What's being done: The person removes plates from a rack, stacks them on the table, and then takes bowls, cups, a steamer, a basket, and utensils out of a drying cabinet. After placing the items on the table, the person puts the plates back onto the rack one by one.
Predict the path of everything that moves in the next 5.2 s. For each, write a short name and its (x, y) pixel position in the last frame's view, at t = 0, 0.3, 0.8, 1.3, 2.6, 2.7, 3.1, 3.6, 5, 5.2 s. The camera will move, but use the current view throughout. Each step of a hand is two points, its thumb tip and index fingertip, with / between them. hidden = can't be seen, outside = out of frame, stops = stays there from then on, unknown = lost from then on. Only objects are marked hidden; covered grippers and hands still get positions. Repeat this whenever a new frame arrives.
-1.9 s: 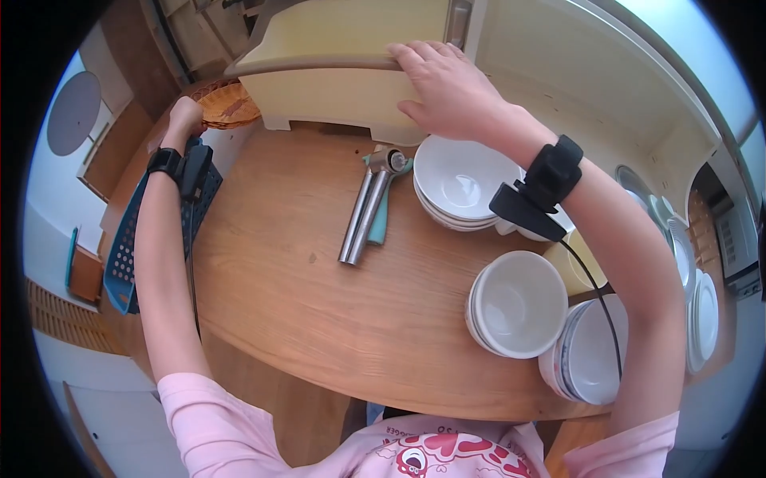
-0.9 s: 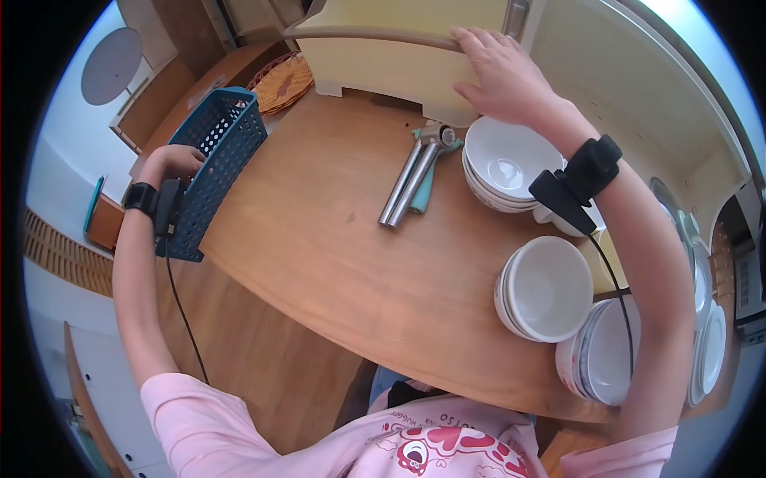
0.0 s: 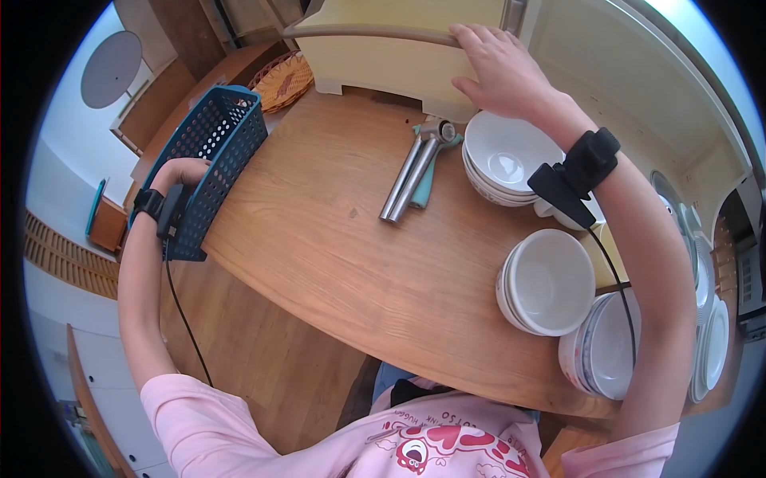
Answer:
bunch of brown chopsticks: hidden hidden (200, 125) (246, 125) (412, 241) (412, 243) (415, 246) (411, 249) (403, 247) (403, 247)
left hand: (223, 184)/(220, 190) (223, 189)/(225, 195) (188, 156)/(190, 150) (218, 164)/(233, 140) (420, 267)/(439, 221) (420, 267)/(439, 222) (414, 279)/(435, 228) (413, 279)/(431, 231) (427, 187)/(408, 149) (429, 196)/(415, 149)

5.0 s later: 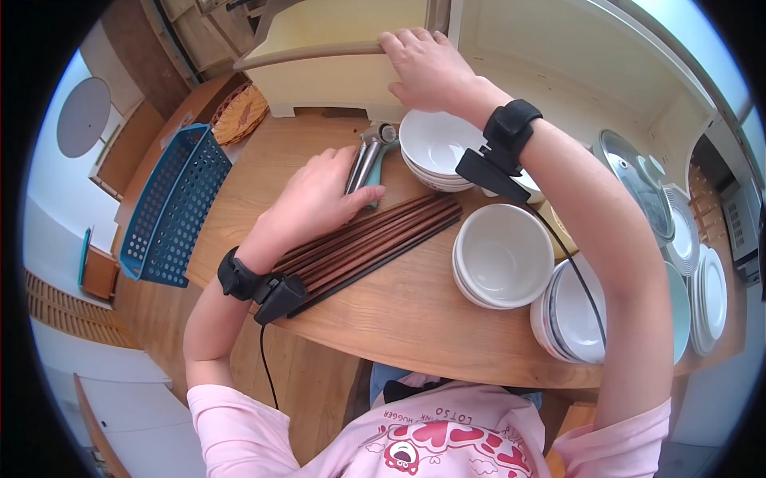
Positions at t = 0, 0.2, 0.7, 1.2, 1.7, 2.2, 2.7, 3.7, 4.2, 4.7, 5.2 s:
steel garlic press: (363, 167) (363, 169) (358, 169) (354, 175) (351, 185) stops
teal peeler: (376, 176) (375, 177) (363, 181) (362, 185) (362, 193) stops
left hand: (373, 188)/(353, 156) (378, 195)/(361, 155) (352, 198)/(355, 151) (360, 192)/(352, 161) (336, 164)/(331, 152) (335, 161)/(330, 149) (335, 164)/(331, 149) (298, 139)/(300, 123) (386, 124)/(385, 102) (555, 234)/(568, 203) (550, 242)/(558, 217)

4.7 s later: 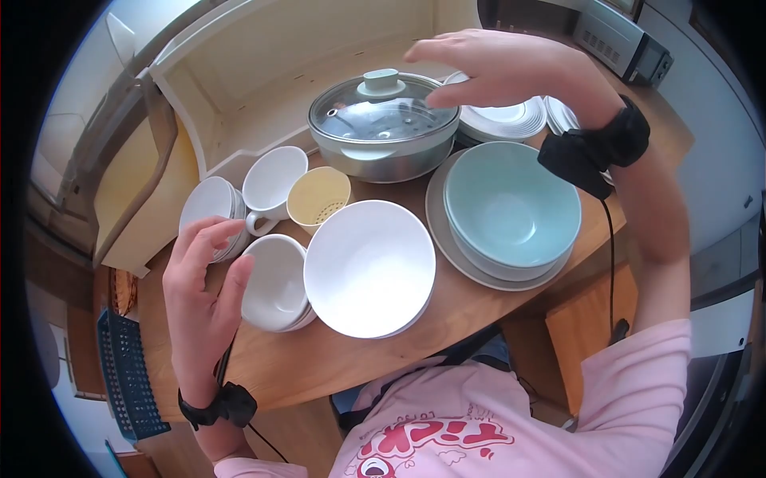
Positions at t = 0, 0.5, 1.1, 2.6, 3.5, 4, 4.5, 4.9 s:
left hand: (243, 259)/(235, 229) (276, 254)/(271, 228) (255, 240)/(253, 223) (261, 244)/(263, 234) (251, 242)/(254, 232) (254, 244)/(258, 235) unknown
right hand: (437, 93)/(419, 57) (507, 85)/(502, 72) (504, 88)/(501, 72) (507, 86)/(504, 76) (533, 75)/(522, 65) (531, 95)/(532, 87) (538, 90)/(535, 87) (539, 92)/(535, 90)

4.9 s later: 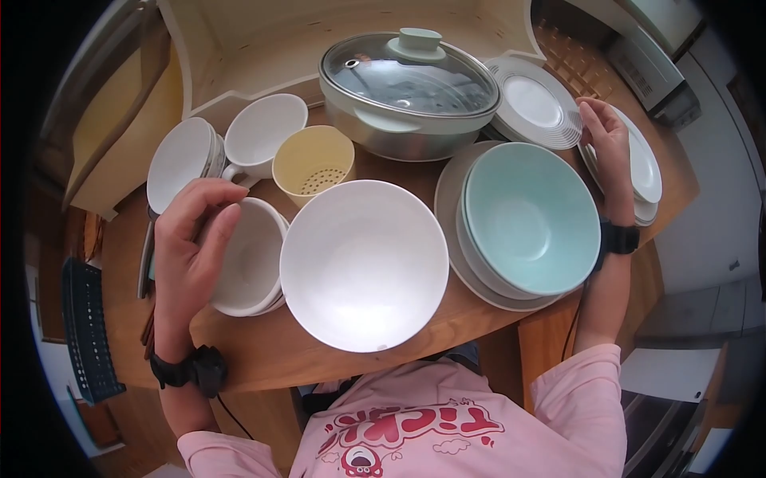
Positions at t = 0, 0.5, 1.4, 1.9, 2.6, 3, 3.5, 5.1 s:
pale green pot with glass lid: (408, 96) (408, 96) (410, 86) (410, 85) (406, 79) (407, 80) (407, 75) (452, 29)
right hand: (584, 105)/(577, 102) (562, 45)/(554, 40) (423, 31)/(423, 43) (426, 31)/(424, 47) (426, 10)/(422, 30) (435, 8)/(429, 24) (449, 9)/(439, 21) (505, 22)/(501, 23)

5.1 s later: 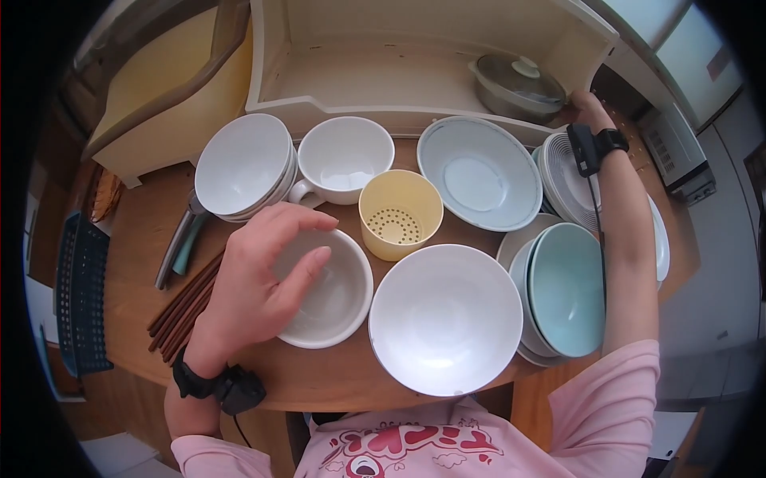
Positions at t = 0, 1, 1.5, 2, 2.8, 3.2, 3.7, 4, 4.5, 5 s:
pale blue shallow dish: (480, 173) (480, 173) (480, 173) (480, 173) (477, 181) (476, 173) (455, 59) (433, 72) (430, 68) (427, 66)
right hand: (565, 89)/(560, 89) (490, 98)/(503, 103) (491, 88)/(503, 89) (492, 85)/(498, 81) (493, 139)/(493, 136) (492, 115)/(495, 115) (499, 57)/(501, 67) (482, 72)/(480, 80) (473, 78)/(468, 78) (447, 79)/(458, 98)

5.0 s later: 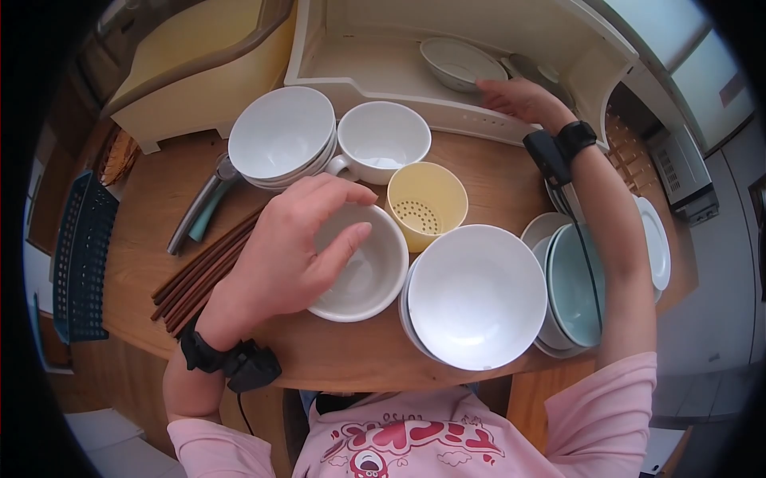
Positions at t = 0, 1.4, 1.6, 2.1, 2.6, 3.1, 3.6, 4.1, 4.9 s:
teal bowl: (577, 284) (577, 284) (577, 284) (577, 284) (583, 284) (582, 281) (587, 278) (610, 240) (482, 43)
right hand: (478, 79)/(484, 98) (468, 80)/(479, 109) (471, 82)/(479, 106) (548, 134)/(547, 124) (582, 239)/(587, 225) (583, 239)/(584, 225) (596, 227)/(598, 219) (626, 189)/(631, 186) (519, 50)/(515, 52)

